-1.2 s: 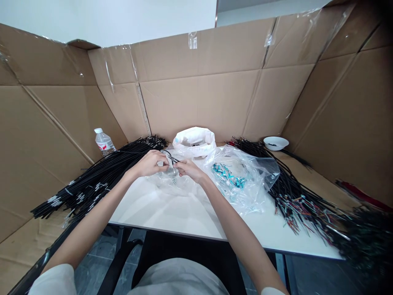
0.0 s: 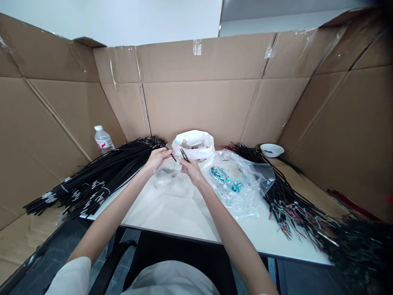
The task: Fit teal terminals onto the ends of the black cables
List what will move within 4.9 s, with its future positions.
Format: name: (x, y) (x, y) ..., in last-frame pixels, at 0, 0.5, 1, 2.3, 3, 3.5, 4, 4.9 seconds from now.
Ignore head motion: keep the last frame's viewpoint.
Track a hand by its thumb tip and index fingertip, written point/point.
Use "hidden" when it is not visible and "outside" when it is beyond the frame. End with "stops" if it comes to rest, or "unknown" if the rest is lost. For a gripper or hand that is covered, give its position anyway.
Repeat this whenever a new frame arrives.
black cable: (136, 142) (133, 139) (133, 139) (129, 145) (127, 144) (128, 146) stops
small black snips: (185, 156) (180, 165) (177, 169) stops
left hand: (172, 148)/(173, 149) (170, 146)/(166, 146) (173, 151)/(168, 152) (170, 155)/(169, 157) (169, 155)/(168, 157) (168, 156)/(167, 157) (166, 152)/(165, 154) (169, 155)/(167, 156)
right hand: (177, 157)/(181, 163) (180, 160)/(181, 170) (176, 164)/(177, 173) (174, 167)/(172, 170) stops

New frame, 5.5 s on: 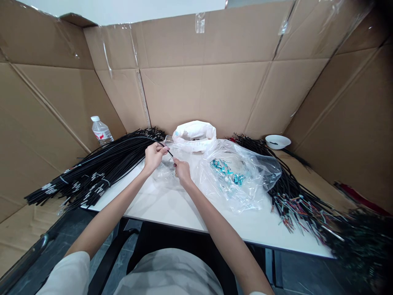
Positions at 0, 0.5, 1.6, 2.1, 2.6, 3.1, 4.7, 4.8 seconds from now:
black cable: (126, 139) (125, 141) (126, 141) (124, 140) (128, 129) (128, 131) (126, 135) (125, 137)

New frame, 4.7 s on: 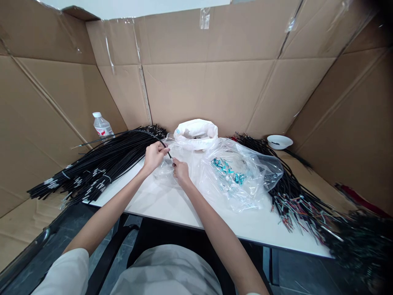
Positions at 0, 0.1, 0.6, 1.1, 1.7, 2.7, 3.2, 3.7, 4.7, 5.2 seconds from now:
black cable: (128, 132) (126, 134) (122, 137) (122, 141) (122, 144) (116, 146) (118, 149) (116, 145) (117, 140) (118, 139)

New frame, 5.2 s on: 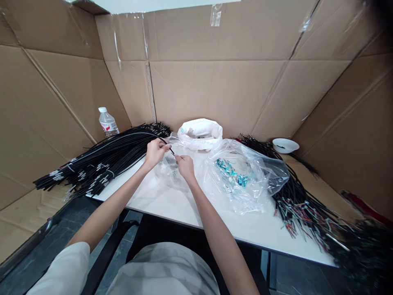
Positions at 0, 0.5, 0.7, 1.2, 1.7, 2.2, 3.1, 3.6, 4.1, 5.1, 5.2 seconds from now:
black cable: (123, 134) (122, 134) (119, 136) (123, 148) (124, 150) (124, 152) (129, 149) (124, 150) (136, 147) (161, 157) (161, 158)
small black snips: (177, 160) (180, 159) (183, 156) (183, 151) (183, 153) (183, 150) (186, 145) (185, 146) (222, 156) (238, 173) (239, 174)
left hand: (172, 145)/(169, 144) (167, 143)/(166, 141) (163, 142)/(161, 140) (163, 153)/(158, 152) (164, 156)/(158, 156) (164, 157)/(159, 157) (160, 156)/(163, 162) (164, 154)/(166, 153) (184, 149)/(188, 150) (214, 164)/(219, 165) (215, 165)/(219, 165)
right hand: (176, 155)/(177, 165) (180, 154)/(181, 161) (184, 152)/(181, 160) (175, 153)/(179, 157) (174, 153)/(176, 158) (174, 155)/(178, 158) (177, 151)/(182, 153) (175, 150)/(182, 153) (223, 153)/(216, 160) (240, 171)/(239, 182) (240, 171)/(239, 182)

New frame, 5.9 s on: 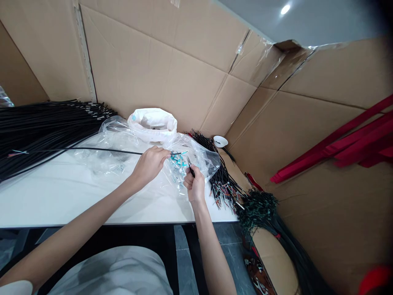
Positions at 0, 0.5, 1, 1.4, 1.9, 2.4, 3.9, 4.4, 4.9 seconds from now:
black cable: (101, 149) (98, 156) (97, 170) (101, 164) (100, 165) (97, 167) (94, 172) stops
small black snips: (190, 167) (195, 156) (197, 153) (201, 151) (204, 151) (198, 153) (193, 154) (204, 152) (200, 155)
left hand: (168, 155)/(171, 157) (170, 156)/(172, 156) (168, 152)/(169, 157) (172, 150)/(168, 161) (170, 151)/(169, 156) (170, 149)/(166, 154) (164, 142)/(166, 146) (170, 155)/(169, 157) (168, 160)/(170, 161)
right hand: (192, 163)/(189, 172) (186, 155)/(189, 159) (187, 154)/(191, 157) (190, 153)/(195, 163) (195, 149)/(194, 156) (187, 152)/(190, 158) (189, 157)/(190, 159) (197, 150)/(191, 153) (195, 156)/(194, 164)

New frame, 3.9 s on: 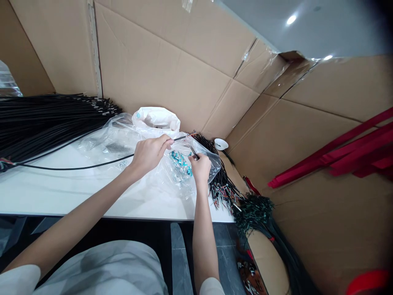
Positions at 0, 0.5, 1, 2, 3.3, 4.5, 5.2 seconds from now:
black cable: (99, 166) (100, 166) (100, 166) (98, 169) (97, 170) (99, 177) (99, 173)
small black snips: (195, 154) (206, 153) (203, 155) (204, 158) (204, 159) (208, 159) (209, 163)
left hand: (169, 141)/(170, 145) (173, 153)/(172, 155) (171, 158)/(173, 160) (171, 162)/(173, 162) (171, 165)/(172, 165) (176, 165)/(176, 161) (173, 157)/(166, 164)
right hand: (190, 157)/(192, 159) (200, 151)/(194, 153) (197, 156)/(197, 163) (198, 161)/(196, 163) (197, 165)/(196, 165) (197, 160)/(199, 163) (197, 162)/(197, 166)

